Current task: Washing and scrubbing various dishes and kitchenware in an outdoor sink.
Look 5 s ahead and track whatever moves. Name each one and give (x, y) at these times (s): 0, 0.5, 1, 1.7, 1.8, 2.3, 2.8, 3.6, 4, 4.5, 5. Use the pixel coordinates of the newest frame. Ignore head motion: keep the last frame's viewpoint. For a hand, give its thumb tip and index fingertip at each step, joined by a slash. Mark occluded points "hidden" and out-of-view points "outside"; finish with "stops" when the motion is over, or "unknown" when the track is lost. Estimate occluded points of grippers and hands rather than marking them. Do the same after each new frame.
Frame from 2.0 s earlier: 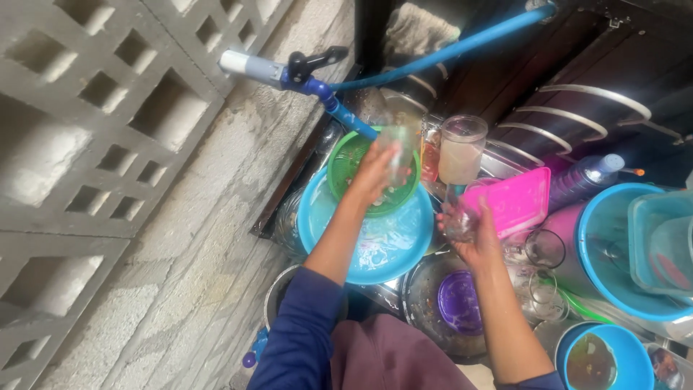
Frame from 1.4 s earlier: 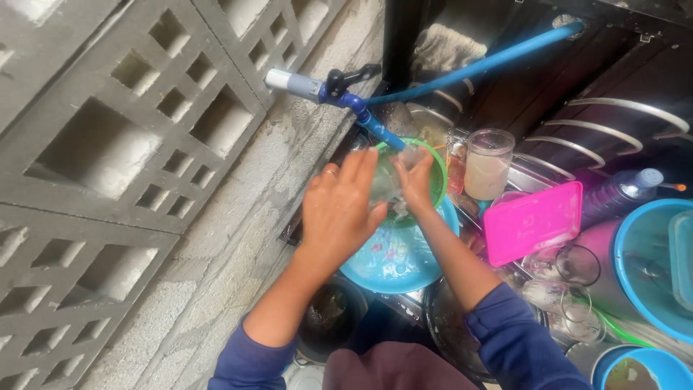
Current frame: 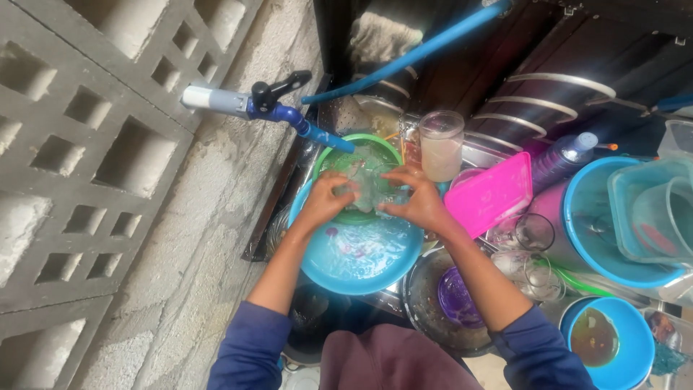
tall clear ribbed glass mug: (352, 180) (357, 163) (389, 161) (401, 186) (398, 190) (383, 169) (332, 204) (296, 207) (305, 215) stops
pair of glass mugs, one with orange print: (526, 273) (526, 273) (539, 281) (532, 287) (528, 289) (514, 282) (383, 184) (368, 154) (354, 147) (361, 160) (354, 173)
left hand: (357, 199)/(348, 193) (374, 177)/(373, 186) (384, 162)/(390, 160) (395, 172)/(391, 165) (397, 178)/(391, 168) (365, 160)/(357, 151) (317, 219)/(313, 206) (283, 223)/(279, 211) (291, 225)/(293, 215) (294, 230)/(292, 220) (290, 228)/(289, 220)
right hand: (381, 210)/(381, 177) (393, 195)/(386, 167) (551, 284)/(559, 278) (542, 302)/(540, 289) (546, 300)/(538, 291) (545, 298)/(535, 292) (397, 185)/(396, 183) (385, 160)/(383, 147) (354, 143)/(361, 138) (360, 154)/(365, 143) (365, 175)/(361, 164)

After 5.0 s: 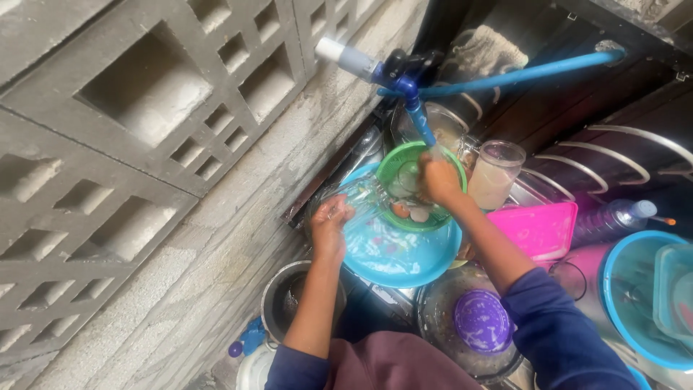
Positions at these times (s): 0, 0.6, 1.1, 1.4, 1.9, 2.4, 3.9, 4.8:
tall clear ribbed glass mug: (358, 197) (354, 198) (354, 198) (354, 196) (349, 192) (341, 195) (348, 206) (360, 208)
pair of glass mugs, one with orange print: (415, 177) (437, 165) (425, 163) (422, 159) (428, 161) (420, 158) (436, 175) (436, 147)
left hand: (343, 203)/(344, 196) (344, 210)/(339, 197) (341, 209)/(338, 198) (343, 209)/(338, 196) (335, 202)/(331, 191) (327, 200)/(326, 190) (333, 215)/(333, 204) (342, 213)/(343, 200)
right hand: (425, 182)/(425, 170) (449, 169)/(444, 162) (442, 156)/(441, 150) (417, 150)/(421, 145) (431, 147)/(439, 138) (428, 147)/(438, 139) (450, 178)/(446, 167) (417, 155)/(422, 153)

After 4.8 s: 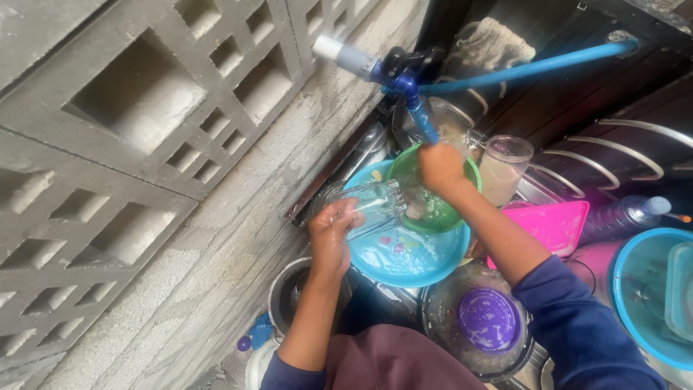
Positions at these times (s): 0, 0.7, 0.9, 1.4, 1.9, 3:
tall clear ribbed glass mug: (370, 208) (361, 207) (362, 208) (359, 213) (394, 201) hidden
pair of glass mugs, one with orange print: (446, 146) (443, 159) (426, 153) (438, 141) (442, 145) (490, 164)
left hand: (352, 213)/(353, 200) (340, 208)/(344, 201) (342, 209)/(346, 201) (337, 210)/(342, 203) (367, 181)/(374, 175) outside
right hand: (427, 154)/(433, 152) (458, 168)/(455, 154) (440, 150)/(438, 144) (423, 145)/(426, 147) (437, 145)/(444, 143) (494, 179)/(490, 169)

